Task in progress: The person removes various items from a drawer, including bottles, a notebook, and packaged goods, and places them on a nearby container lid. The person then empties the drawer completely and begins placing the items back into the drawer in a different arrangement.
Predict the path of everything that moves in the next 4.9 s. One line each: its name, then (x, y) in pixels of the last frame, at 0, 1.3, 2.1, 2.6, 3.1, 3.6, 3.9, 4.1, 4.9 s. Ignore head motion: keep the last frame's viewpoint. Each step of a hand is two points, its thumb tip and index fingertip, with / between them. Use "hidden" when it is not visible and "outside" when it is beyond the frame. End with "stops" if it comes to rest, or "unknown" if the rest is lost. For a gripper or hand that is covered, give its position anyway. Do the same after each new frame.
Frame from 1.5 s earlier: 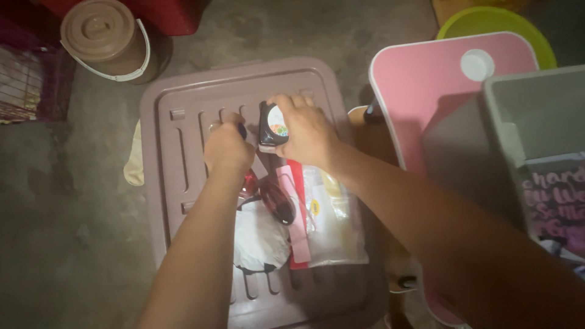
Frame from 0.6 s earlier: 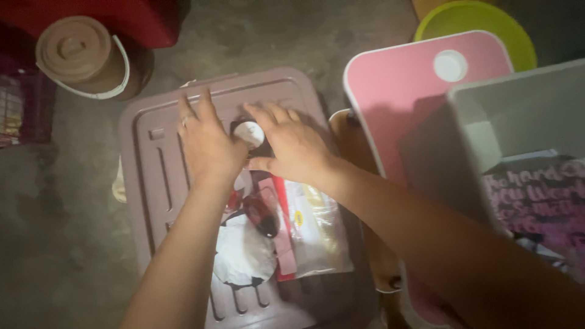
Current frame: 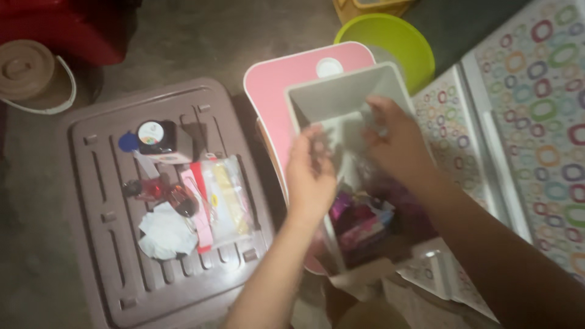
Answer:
pink lettered notebook stack: (388, 206) (375, 168) (350, 163) (355, 164) (381, 149) (216, 165) (183, 212) (175, 201) (112, 235)
white face mask with black trim: (167, 233) (167, 233) (167, 233) (167, 233) (167, 233) (167, 233) (167, 233) (167, 233) (204, 185)
left hand: (326, 161)/(322, 127) (359, 229)/(325, 193) (333, 197)/(318, 174) (340, 196)/(341, 181) (346, 172)/(330, 162) (206, 179)/(205, 165) (171, 218)/(168, 214) (158, 210)/(158, 205) (151, 196)/(134, 190)
right hand: (366, 132)/(370, 100) (369, 205)/(385, 169) (355, 195)/(361, 172) (361, 187)/(366, 182) (393, 164)/(388, 145) (247, 166)/(262, 132) (204, 206)/(199, 190) (201, 203)/(194, 189) (207, 195)/(202, 186)

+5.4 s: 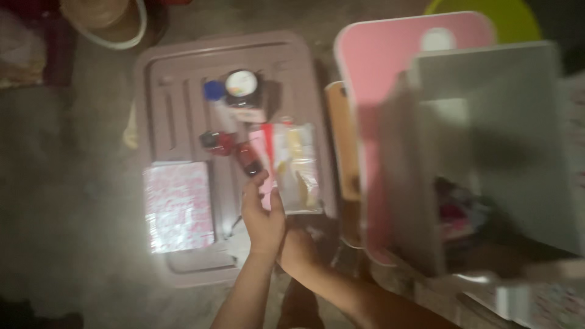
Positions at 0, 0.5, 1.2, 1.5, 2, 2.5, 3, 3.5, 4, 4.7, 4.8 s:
white face mask with black trim: (239, 242) (255, 270) stops
purple and clear plastic packet: hidden (464, 236) (417, 179) (399, 172) (402, 171) (429, 184) (450, 215) (424, 228) (420, 237) (364, 230) (365, 232)
small green-capped bottle: hidden hidden hidden hidden hidden hidden (490, 205) (459, 211) (423, 202) (396, 195) (398, 191)
left hand: (273, 192)/(264, 175) (429, 190)/(430, 166) (413, 223)/(416, 199) (424, 239)/(407, 200) (422, 231)/(408, 195) (421, 225)/(414, 202) (426, 199)/(445, 200) (426, 226)/(418, 209) (427, 238)/(414, 213) (372, 239)/(352, 218) (373, 240)/(350, 218)
right hand: (274, 247)/(276, 239) (475, 178)/(474, 161) (423, 201)/(425, 175) (414, 187)/(418, 126) (418, 182)/(412, 154) (422, 182)/(434, 160) (450, 245)/(466, 216) (449, 241)/(441, 237) (440, 209)/(453, 188) (402, 201)/(413, 185) (405, 197)/(410, 183)

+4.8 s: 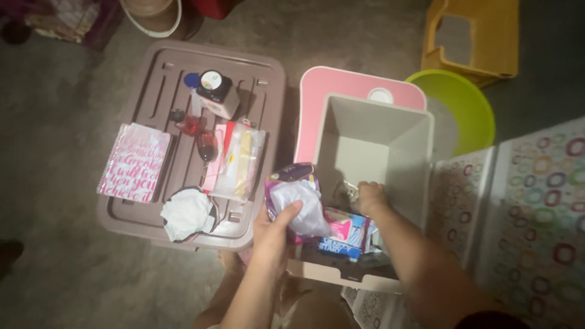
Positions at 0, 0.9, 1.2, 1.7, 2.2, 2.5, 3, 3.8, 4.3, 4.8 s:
purple and clear plastic packet: (295, 200) (237, 203) (200, 196) (204, 169) (153, 218) stops
small green-capped bottle: (348, 193) (299, 169) (274, 157) (215, 173) (184, 200) stops
bunch of pink and blue toiletry packets: (344, 232) (344, 232) (344, 232) (344, 232) (344, 232) (344, 232) (381, 280) (391, 277) (384, 277) (390, 283)
left hand: (298, 205)/(287, 188) (233, 208)/(230, 201) (200, 198)/(196, 192) (197, 184)/(185, 169) (203, 209)/(194, 179) (316, 258)/(326, 246) (352, 279)/(358, 260) (354, 278)/(357, 256) (361, 279)/(360, 257) (361, 278)/(362, 258)
right hand: (354, 200)/(361, 190) (393, 175)/(412, 162) (279, 167)/(283, 150) (208, 183)/(239, 169) (238, 208)/(250, 181) (386, 226)/(386, 214) (383, 289)/(381, 276) (397, 267)/(386, 243) (381, 287)/(379, 251) (378, 289)/(381, 271)

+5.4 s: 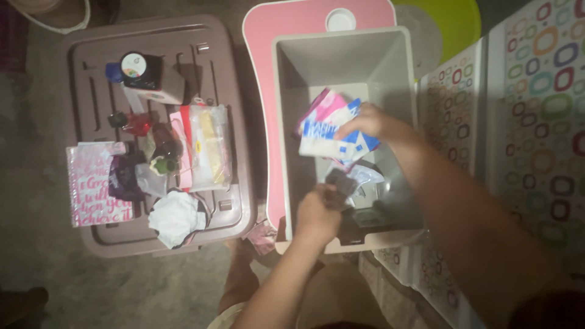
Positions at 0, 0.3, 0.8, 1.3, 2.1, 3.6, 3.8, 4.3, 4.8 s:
bunch of pink and blue toiletry packets: (335, 130) (360, 106) (351, 153) (343, 179) (363, 124) (366, 115) (357, 122) (297, 52) (242, 162)
small clear sachets: (370, 218) (370, 218) hidden hidden hidden hidden hidden (239, 152) (196, 188)
left hand: (334, 207)/(332, 193) (350, 194)/(316, 169) (325, 181)/(321, 182) (338, 205)/(335, 204) (345, 206)/(335, 198) (349, 213)/(343, 198) (356, 199)/(349, 189) (269, 150)/(276, 143) (224, 193)/(226, 191)
right hand: (339, 136)/(330, 126) (369, 117)/(360, 105) (356, 160)/(349, 147) (344, 190)/(353, 178) (360, 138)/(350, 118) (371, 131)/(356, 111) (366, 137)/(351, 122) (334, 71)/(308, 54) (276, 166)/(272, 161)

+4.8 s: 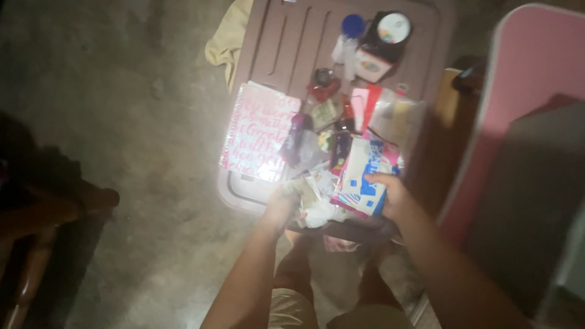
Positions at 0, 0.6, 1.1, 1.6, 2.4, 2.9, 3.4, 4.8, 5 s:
small clear sachets: (303, 192) (300, 187) (289, 183) (281, 193) (281, 189) (305, 190) (301, 191) (251, 194) (251, 194)
blue and white sachet: hidden hidden hidden (316, 159) (316, 159) (316, 159) (316, 159) (325, 169) (319, 177)
left hand: (298, 195)/(297, 192) (289, 194)/(294, 183) (288, 187)/(284, 181) (280, 199)/(278, 198) (277, 197)/(277, 195) (293, 196)/(293, 188) (278, 184)/(279, 178) (330, 190)/(324, 201) (315, 194)/(320, 202)
right hand: (368, 178)/(360, 170) (359, 179)/(375, 177) (367, 179)/(379, 184) (387, 202)/(396, 201) (333, 212)/(330, 196) (322, 182)/(322, 172) (319, 198)/(329, 197) (354, 221)/(369, 200) (348, 222)/(350, 208)

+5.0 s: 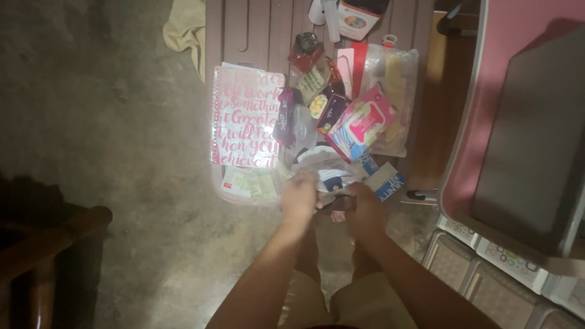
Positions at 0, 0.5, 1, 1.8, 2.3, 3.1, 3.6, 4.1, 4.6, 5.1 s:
blue and white sachet: (313, 164) (256, 191) (237, 199) hidden hidden hidden hidden hidden hidden hidden
white, black and pink patterned packet: (335, 180) (317, 174) (327, 192) outside outside hidden hidden hidden hidden hidden
left hand: (312, 176)/(318, 184) (246, 201)/(247, 210) (243, 192)/(239, 201) (547, 269)/(528, 294) unknown
right hand: (348, 200)/(350, 186) (333, 208)/(324, 197) (342, 189)/(344, 179) outside outside unknown

